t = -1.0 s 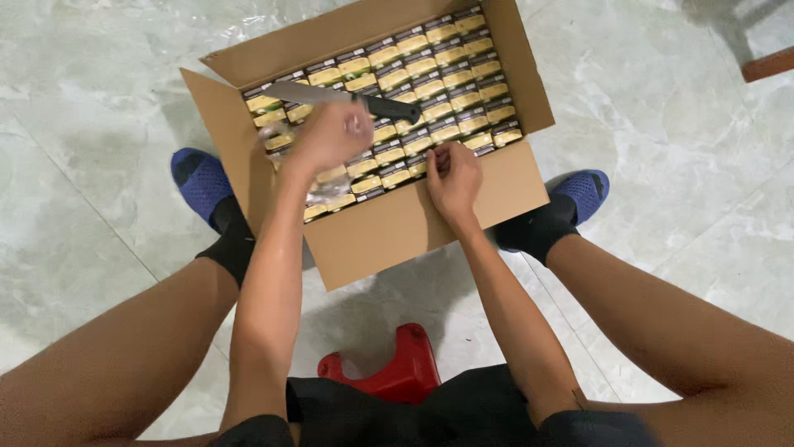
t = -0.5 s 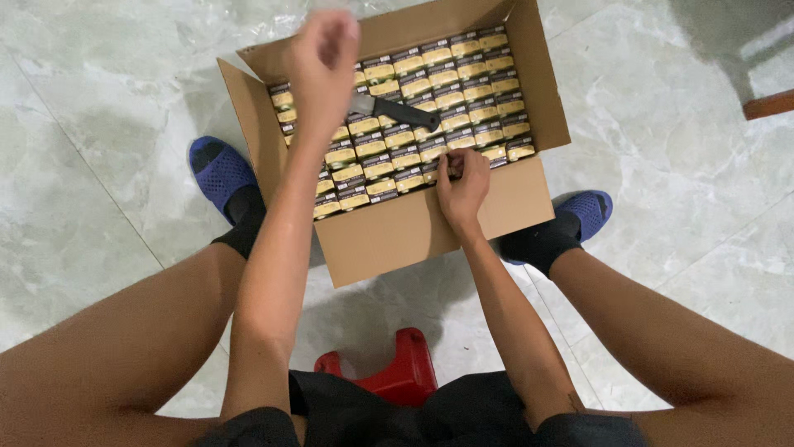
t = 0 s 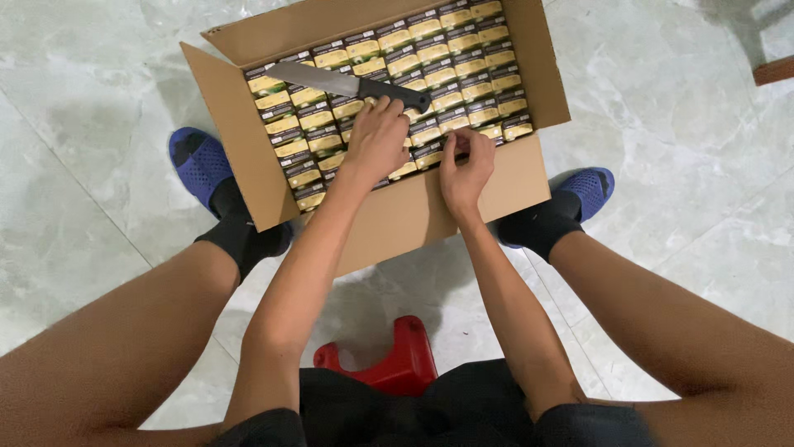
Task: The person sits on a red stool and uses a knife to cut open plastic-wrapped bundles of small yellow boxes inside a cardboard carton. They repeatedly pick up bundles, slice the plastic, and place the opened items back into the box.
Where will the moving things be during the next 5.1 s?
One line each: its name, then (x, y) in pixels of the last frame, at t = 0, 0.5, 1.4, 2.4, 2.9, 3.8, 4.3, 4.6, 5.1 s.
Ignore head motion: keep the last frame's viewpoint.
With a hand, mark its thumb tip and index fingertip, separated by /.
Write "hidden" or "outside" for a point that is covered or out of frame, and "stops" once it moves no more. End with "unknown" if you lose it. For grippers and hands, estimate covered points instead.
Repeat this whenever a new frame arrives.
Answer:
knife with black handle: (352, 87) (352, 87) (352, 87) (352, 87) (358, 75) (548, 5) outside (270, 14) (327, 99)
wrapped bundle of yellow boxes: (478, 115) (478, 115) (472, 118) (406, 109) (391, 121) (390, 42) (366, 47) (366, 47) (381, 70)
left hand: (399, 150)/(398, 135) (404, 148)/(392, 132) (443, 124)/(444, 120) (389, 134)/(378, 109) (375, 144)/(361, 111) (393, 50)/(391, 10) outside/(351, 25) (311, 25)/(316, 71) (328, 136)/(316, 136)
right hand: (451, 136)/(456, 135) (476, 126)/(478, 123) (490, 134)/(488, 134) (499, 99)/(478, 98) (413, 87)/(413, 69) (537, 68)/(554, 62) (372, 28)/outside (326, 117)/(320, 75) (385, 120)/(383, 84)

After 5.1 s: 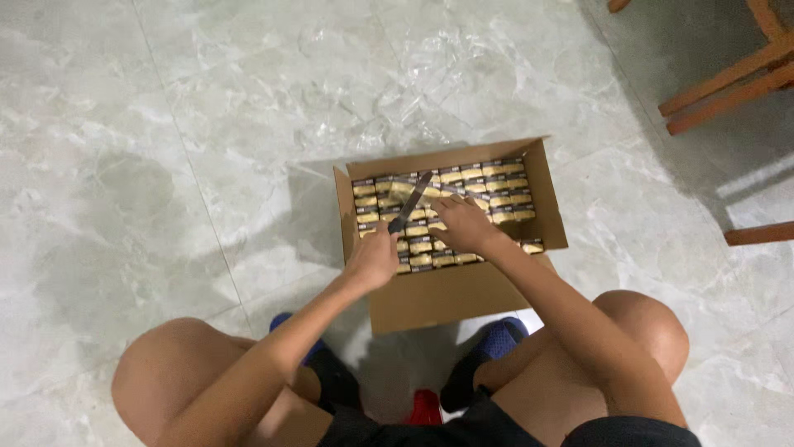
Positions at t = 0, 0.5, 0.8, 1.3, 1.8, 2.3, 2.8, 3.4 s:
knife with black handle: (404, 215) (411, 207) (409, 216) (406, 216) (406, 231) (399, 243) (407, 232) (412, 236)
wrapped bundle of yellow boxes: (438, 199) (439, 209) (437, 212) stops
left hand: (395, 237)/(385, 235) (393, 239)/(384, 232) (396, 243)/(386, 242) (386, 246)/(377, 245) (388, 257)/(380, 258) (392, 258)/(387, 239) (394, 260)/(387, 230) (402, 263)/(395, 230)
right hand: (435, 232)/(438, 207) (422, 221)/(436, 198) (427, 220)/(439, 205) (445, 206)/(457, 193) (421, 234)/(444, 189) (414, 233)/(441, 186) stops

